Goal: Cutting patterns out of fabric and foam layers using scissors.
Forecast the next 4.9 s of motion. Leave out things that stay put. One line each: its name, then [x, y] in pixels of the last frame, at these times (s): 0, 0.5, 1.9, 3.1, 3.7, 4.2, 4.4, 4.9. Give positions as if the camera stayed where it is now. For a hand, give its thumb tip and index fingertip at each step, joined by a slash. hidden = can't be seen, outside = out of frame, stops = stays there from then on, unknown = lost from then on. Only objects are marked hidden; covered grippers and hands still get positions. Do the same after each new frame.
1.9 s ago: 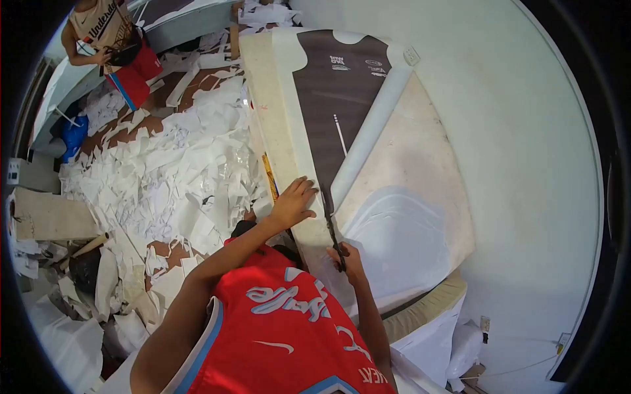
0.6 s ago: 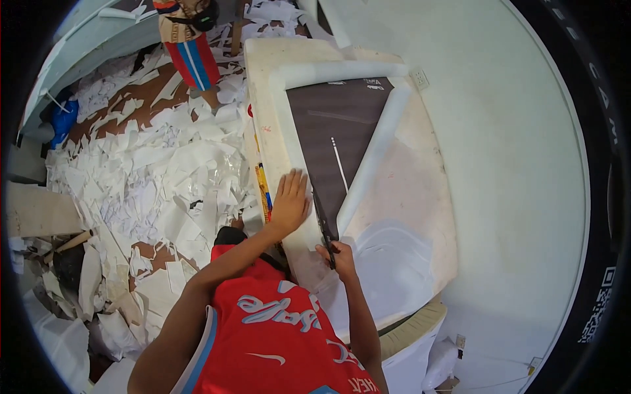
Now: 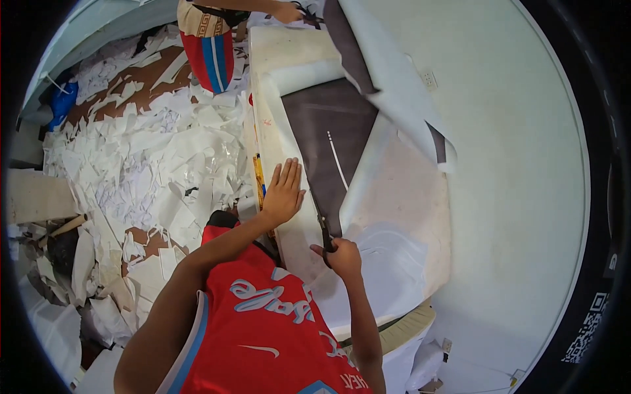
large black scissors: [324, 231] [340, 210] [309, 225] [308, 187] [314, 178] [310, 182] [308, 177] [303, 170]
dark jersey pattern sheet with logos: [327, 133] [323, 132] [317, 129] [322, 115] [321, 110] [315, 111] stops
left hand: [304, 191]/[299, 165] [295, 193]/[296, 166] [291, 196]/[286, 167] [283, 121]/[292, 103] [283, 123]/[292, 107] [278, 133]/[272, 110] stops
right hand: [315, 249]/[334, 256] [333, 235]/[342, 235] [302, 243]/[308, 249] [300, 199]/[312, 210] [309, 190]/[321, 200] [304, 196]/[313, 203] [301, 192]/[310, 200] [295, 183]/[305, 192]

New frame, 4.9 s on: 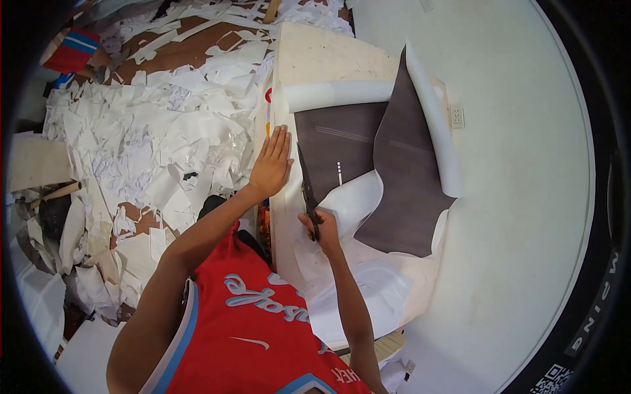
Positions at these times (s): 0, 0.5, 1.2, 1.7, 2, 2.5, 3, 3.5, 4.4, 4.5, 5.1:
large black scissors: [310, 202] [308, 193] [304, 182] [303, 174] [300, 162] [292, 155] [278, 137] [269, 134] [255, 108] [259, 104] [295, 117]
dark jersey pattern sheet with logos: [334, 141] [334, 139] [334, 128] [333, 125] [331, 124] [335, 118] [343, 109] [345, 105] stops
left hand: [290, 159]/[287, 133] [288, 161]/[286, 134] [278, 104]/[288, 83] [284, 116]/[286, 88] [284, 116]/[279, 80] [282, 88]/[293, 65] [296, 71]/[294, 60] [299, 68]/[308, 67] [304, 72]/[316, 63] [304, 74]/[315, 63] [306, 77]/[318, 59]
right hand: [299, 215]/[307, 224] [296, 203]/[307, 213] [291, 193]/[302, 205] [289, 183]/[300, 196] [288, 170]/[296, 183] [278, 164]/[290, 178] [261, 139]/[264, 163] [249, 138]/[249, 157] [243, 97]/[234, 113] [246, 95]/[235, 110] [281, 120]/[277, 136]

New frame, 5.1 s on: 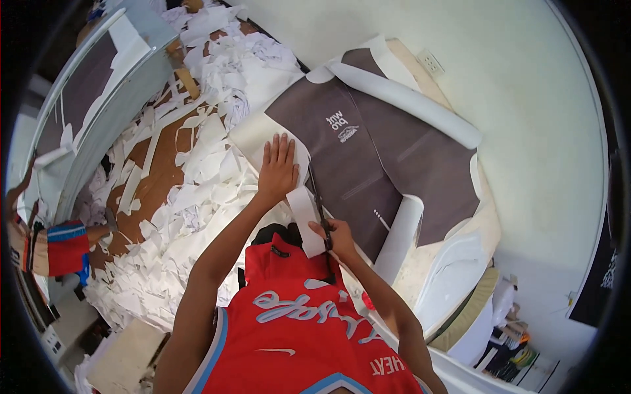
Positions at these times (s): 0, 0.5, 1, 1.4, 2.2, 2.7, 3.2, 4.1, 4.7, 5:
large black scissors: [319, 209] [333, 198] [330, 173] [324, 165] [295, 137] [330, 169] [402, 216] [287, 259] [284, 251] [284, 230]
dark jersey pattern sheet with logos: [345, 163] [347, 158] [344, 158] [341, 158] [341, 159] [341, 163] [376, 196] [359, 204] stops
long white paper offcut: [291, 182] [296, 181] [294, 180] [290, 182] [287, 177] [241, 179] hidden hidden hidden hidden
left hand: [296, 164]/[290, 140] [296, 165]/[288, 140] [298, 166]/[287, 141] [299, 168]/[289, 145] [299, 168]/[288, 146] [247, 170]/[241, 170] [291, 168]/[282, 142] [281, 228]/[283, 228] [278, 229]/[281, 230] [274, 236]/[276, 239]
right hand: [313, 223]/[319, 234] [328, 210]/[341, 219] [334, 189]/[347, 193] [328, 179]/[341, 184] [298, 150]/[313, 154] [328, 194]/[343, 187] [397, 242]/[410, 236] [275, 292]/[286, 293] [275, 274]/[284, 281] [273, 248]/[278, 257]

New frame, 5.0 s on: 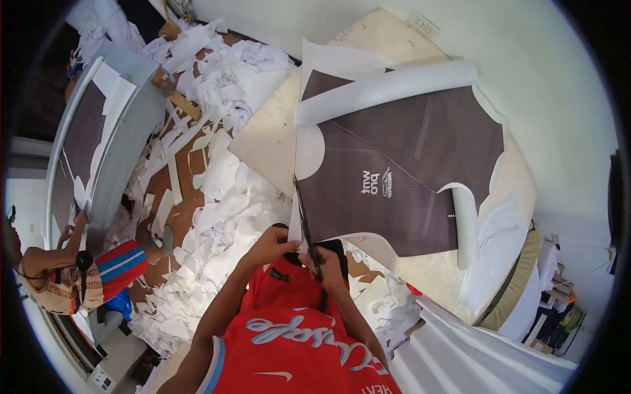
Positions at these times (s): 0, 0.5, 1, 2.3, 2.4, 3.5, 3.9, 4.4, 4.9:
large black scissors: [308, 234] [316, 236] [408, 242] [390, 287] [391, 285] [385, 286] [378, 263] [386, 241] [401, 206]
dark jersey pattern sheet with logos: [380, 192] [389, 198] [391, 197] [387, 169] [375, 165] [429, 161] [421, 161] [421, 155] [421, 150]
left hand: [298, 243]/[301, 246] [230, 232]/[222, 223] [345, 151]/[346, 120] [377, 185]/[398, 161] [367, 179]/[385, 149] [378, 241]/[388, 223] [369, 239]/[378, 218] [371, 239]/[377, 213] [377, 225]/[377, 197]
right hand: [299, 256]/[307, 264] [311, 263]/[323, 267] [386, 253]/[388, 265] [368, 306]/[374, 313] [368, 306]/[374, 314] [375, 310]/[378, 313] [367, 289]/[373, 293] [378, 259]/[383, 272] [402, 226]/[414, 234]

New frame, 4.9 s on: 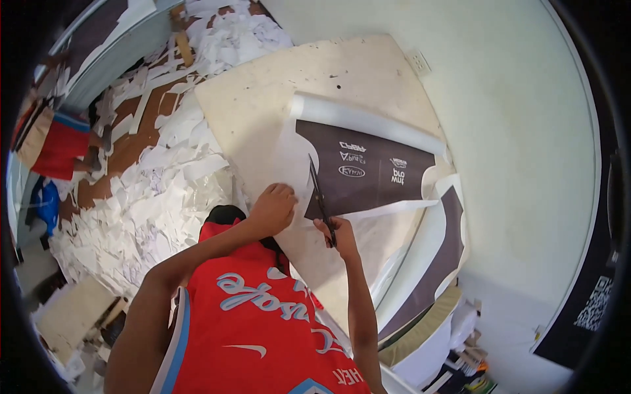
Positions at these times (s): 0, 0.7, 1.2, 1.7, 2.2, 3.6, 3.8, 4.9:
large black scissors: [321, 202] [330, 188] [318, 165] [348, 267] [343, 283] [323, 230] [322, 230] [318, 222]
dark jersey pattern sheet with logos: [363, 163] [353, 147] [351, 147] [360, 149] [359, 156] [343, 157] [342, 155] [339, 154]
wide curved white paper offcut: [284, 177] [289, 188] [288, 184] [245, 111] [248, 148] stops
left hand: [293, 210]/[303, 184] [305, 178]/[295, 152] [296, 191]/[289, 166] [246, 137]/[253, 123] [307, 229]/[326, 225] [277, 214]/[277, 199] [281, 213]/[282, 202] [283, 218]/[284, 206]
right hand: [316, 220]/[325, 233] [334, 209]/[346, 214] [324, 191]/[340, 192] [336, 291]/[343, 296] [331, 307]/[337, 309] [331, 251]/[343, 252] [327, 251]/[340, 251] [325, 245]/[337, 244]

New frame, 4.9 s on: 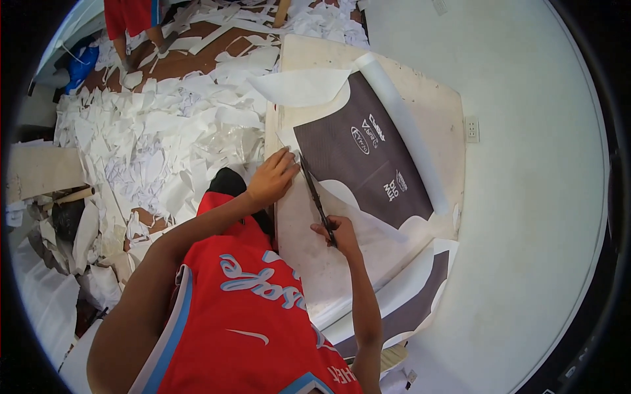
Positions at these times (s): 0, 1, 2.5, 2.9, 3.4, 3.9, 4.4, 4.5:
large black scissors: [317, 202] [309, 191] [353, 234] [346, 234] [294, 244] [300, 219] [299, 218] [298, 225]
dark jersey pattern sheet with logos: [370, 153] [371, 151] [379, 205] [375, 174] [363, 201] [363, 196] [375, 163] [374, 166]
left hand: [289, 178]/[297, 165] [289, 143]/[281, 147] [330, 175]/[342, 177] [344, 135]/[359, 125] [315, 174]/[333, 164] [312, 154]/[337, 146] [351, 119]/[362, 111] [351, 93]/[353, 83]
right hand: [312, 228]/[324, 234] [304, 211]/[314, 223] [324, 236]/[330, 246] [317, 239]/[326, 254] [278, 261]/[280, 271] [282, 245]/[284, 252] [283, 241]/[284, 245] [284, 243]/[286, 246]

